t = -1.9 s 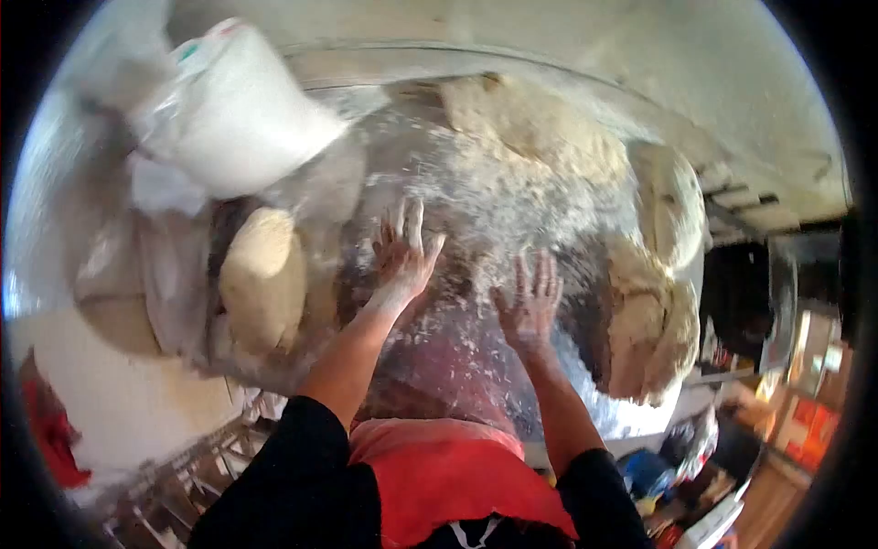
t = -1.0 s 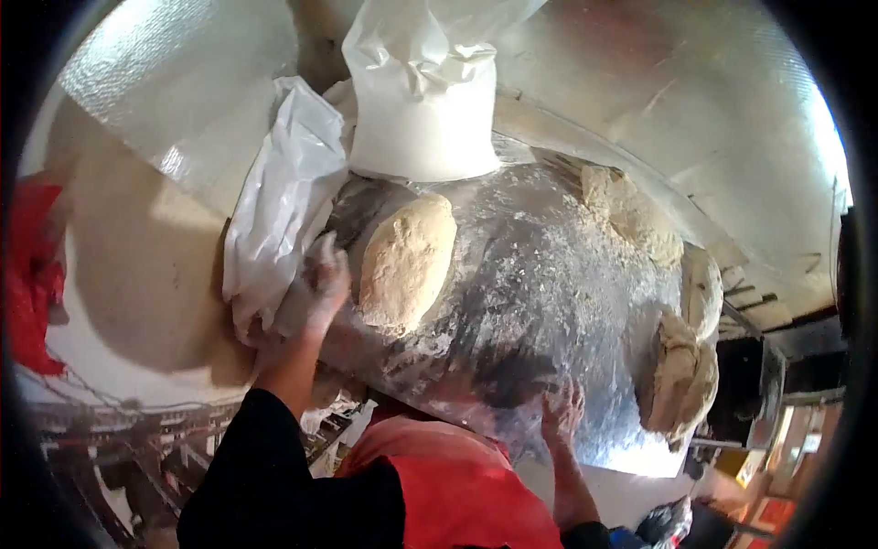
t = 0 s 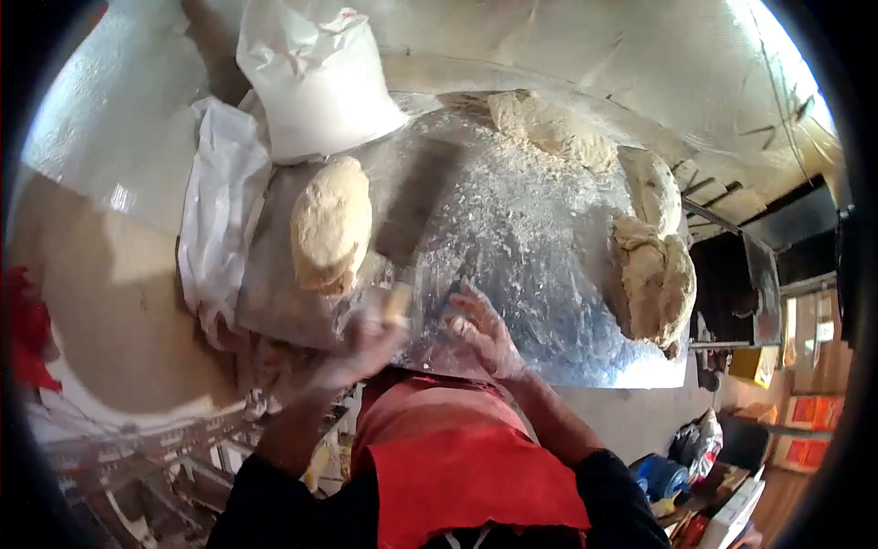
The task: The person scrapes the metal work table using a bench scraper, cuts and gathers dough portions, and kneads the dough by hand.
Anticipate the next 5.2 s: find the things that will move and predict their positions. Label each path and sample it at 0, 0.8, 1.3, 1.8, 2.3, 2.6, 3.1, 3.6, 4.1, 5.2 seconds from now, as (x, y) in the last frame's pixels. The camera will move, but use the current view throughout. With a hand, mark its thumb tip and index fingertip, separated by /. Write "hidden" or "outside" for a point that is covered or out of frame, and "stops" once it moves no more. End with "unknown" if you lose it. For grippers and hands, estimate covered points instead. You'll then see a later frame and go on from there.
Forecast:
metal cleaver with wooden handle: (414, 220) (440, 375) (413, 293) (425, 293) (402, 325) (402, 308) (494, 365) (521, 316) (546, 207) (499, 148)
left hand: (399, 321)/(393, 300) (430, 405)/(429, 380) (392, 291)/(394, 289) (400, 296)/(401, 288) (378, 326)/(381, 314) (379, 308)/(382, 298) (407, 390)/(417, 358) (437, 277)/(422, 246) (434, 271)/(421, 245) (426, 247)/(411, 224)
right hand: (460, 315)/(460, 291) (480, 397)/(467, 371) (450, 317)/(443, 302) (449, 318)/(442, 296) (434, 348)/(422, 328) (429, 336)/(424, 310) (537, 381)/(520, 363) (562, 329)/(552, 319) (577, 235)/(575, 230) (521, 165)/(526, 173)

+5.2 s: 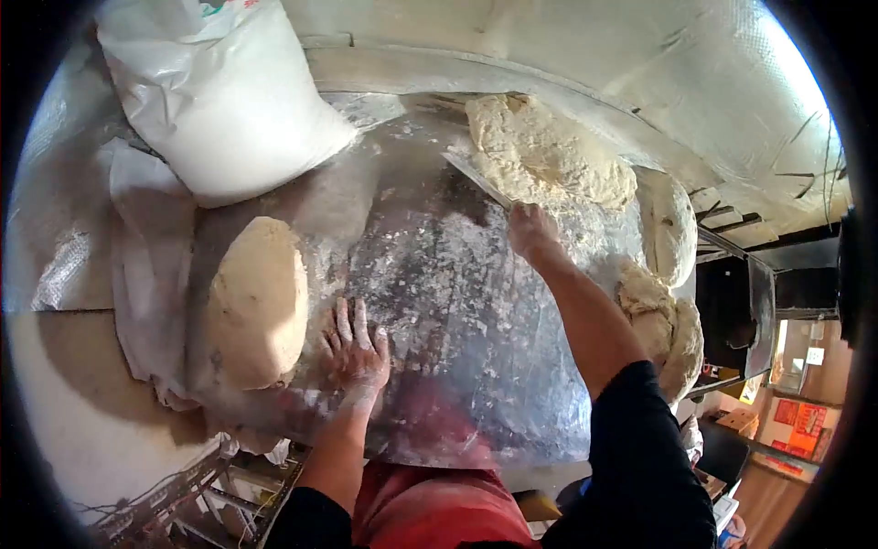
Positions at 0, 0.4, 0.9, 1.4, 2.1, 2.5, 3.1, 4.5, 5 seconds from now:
metal cleaver with wooden handle: (480, 181) (443, 221) (549, 295) (568, 311) (535, 196) (520, 200) (513, 202) (482, 408) (318, 401)
left hand: (377, 331)/(356, 302) (379, 331)/(356, 302) (380, 331)/(359, 302) (381, 332)/(361, 302) (379, 332)/(358, 302) (378, 329)/(358, 301) (374, 333)/(355, 306) (246, 298)/(232, 258) (245, 294)/(233, 258)
right hand: (509, 211)/(515, 217) (490, 250)/(492, 240) (591, 316)/(595, 301) (599, 333)/(597, 318) (566, 237)/(565, 235) (557, 232)/(557, 228) (520, 248)/(533, 245) (455, 441)/(474, 436) (325, 447)/(342, 435)

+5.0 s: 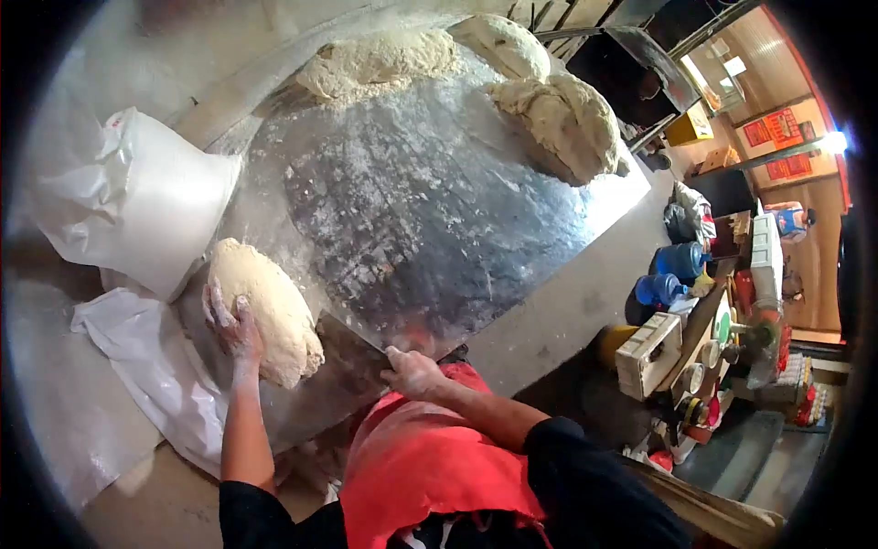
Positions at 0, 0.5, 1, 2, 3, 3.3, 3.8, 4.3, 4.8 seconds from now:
metal cleaver with wooden handle: (354, 349) (463, 298) (516, 168) (523, 172) stops
long rough dough portion: (380, 63) (380, 63) (380, 63) (380, 63) (399, 112) (396, 116) (392, 139) (394, 182) (414, 166)
left hand: (239, 298)/(214, 280) (237, 301)/(211, 283) (243, 303)/(211, 295) (384, 250)/(367, 241) (401, 94)/(391, 77) (421, 132)/(406, 105) (352, 112)/(335, 120) (336, 131)/(321, 134) (392, 107)/(375, 97)
right hand: (385, 376)/(391, 358) (473, 327)/(474, 317) (553, 222)/(544, 197) (526, 154)/(518, 136) (452, 160)/(437, 141) (460, 72)/(458, 63) (418, 103)/(415, 118) (422, 129)/(426, 118) (394, 106)/(397, 104)

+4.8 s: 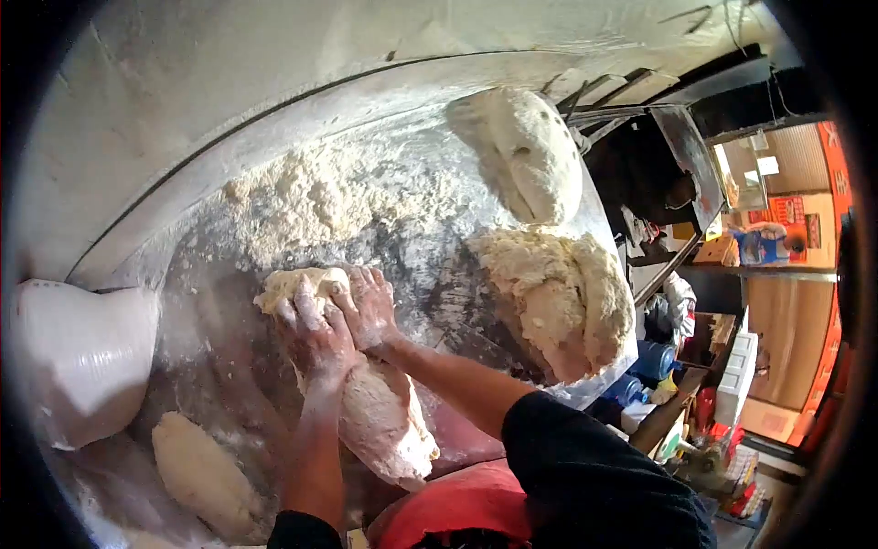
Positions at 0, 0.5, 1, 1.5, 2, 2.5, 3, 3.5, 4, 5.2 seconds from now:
long rough dough portion: (354, 373) (359, 396) (367, 424) (365, 410) (378, 426) (365, 443) (346, 388) (353, 392) (353, 401) (340, 375)
left hand: (327, 304)/(303, 279) (359, 429)/(330, 405) (376, 457)/(333, 432) (380, 419)/(342, 401) (391, 420)/(363, 403) (400, 453)/(364, 430) (332, 373)/(330, 355) (380, 395)/(352, 371) (396, 433)/(365, 412) (350, 319)/(328, 278)
right hand: (330, 295)/(340, 273) (392, 442)/(404, 384) (422, 445)/(427, 419) (596, 329)/(598, 315) (586, 303)/(584, 303) (407, 458)/(413, 419) (313, 391)/(301, 358) (340, 435)/(323, 417) (366, 456)/(345, 448) (301, 320)/(283, 282)

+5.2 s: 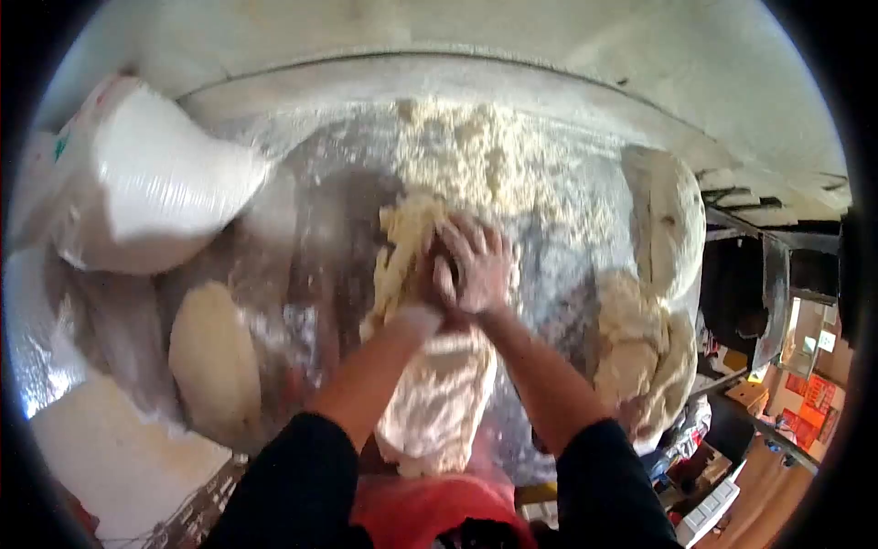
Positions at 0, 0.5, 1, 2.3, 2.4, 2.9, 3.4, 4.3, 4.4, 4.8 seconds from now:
long rough dough portion: (436, 334) (434, 353) (432, 365) (429, 354) (424, 376) (425, 331) (419, 400) (421, 392) (416, 400) (417, 345)
left hand: (467, 287)/(470, 239) (470, 364)/(470, 334) (452, 409)/(449, 374) (423, 204)/(414, 201) (429, 214)/(424, 221) (450, 304)/(440, 273) (452, 321)/(428, 300) (443, 317)/(424, 273) (436, 376)/(420, 328) (418, 336)/(406, 293)
right hand: (439, 264)/(443, 220) (443, 348)/(442, 315) (422, 415)/(415, 390) (437, 289)/(457, 240) (431, 344)/(446, 302) (439, 309)/(445, 258) (440, 413)/(452, 380) (425, 389)/(441, 355) (433, 432)/(439, 408) (421, 342)/(438, 293)

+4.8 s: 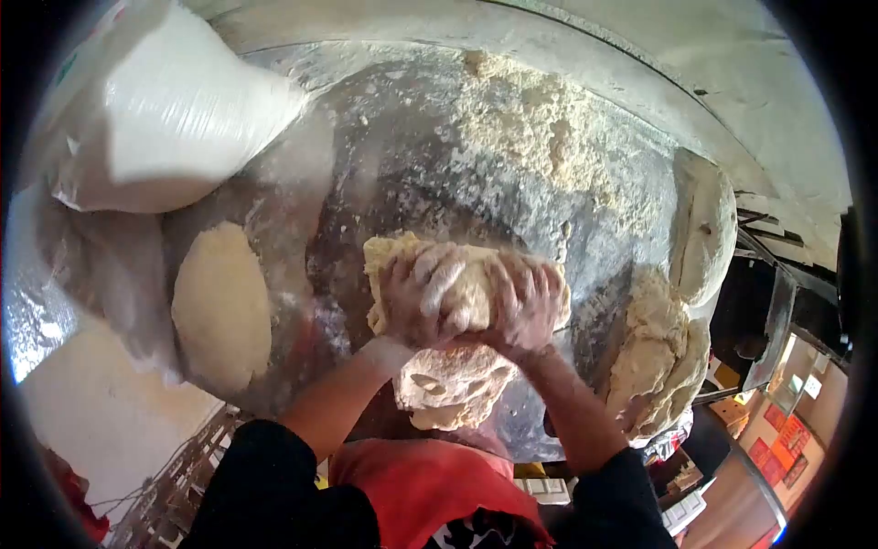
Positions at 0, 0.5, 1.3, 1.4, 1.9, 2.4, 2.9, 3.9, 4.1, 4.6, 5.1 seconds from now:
long rough dough portion: (464, 318) (465, 358) (478, 289) (473, 295) (455, 360) (478, 249) (448, 351) (426, 350) (405, 344) (392, 347) (402, 358)
left hand: (469, 309)/(461, 260) (474, 338)/(485, 294) (501, 243)/(494, 199) (503, 237)/(489, 197) (470, 403)/(460, 368) (507, 204)/(496, 169) (464, 395)/(461, 357) (456, 382)/(457, 329) (404, 396)/(396, 364) (379, 419)/(363, 392) (366, 416)/(365, 391)
right hand: (465, 314)/(493, 264) (456, 414)/(490, 382) (472, 284)/(512, 203) (466, 307)/(514, 231) (469, 394)/(477, 366) (490, 234)/(519, 186) (469, 398)/(480, 371) (428, 436)/(449, 402) (415, 409)/(425, 395) (406, 423)/(417, 404) (536, 427)/(563, 407)

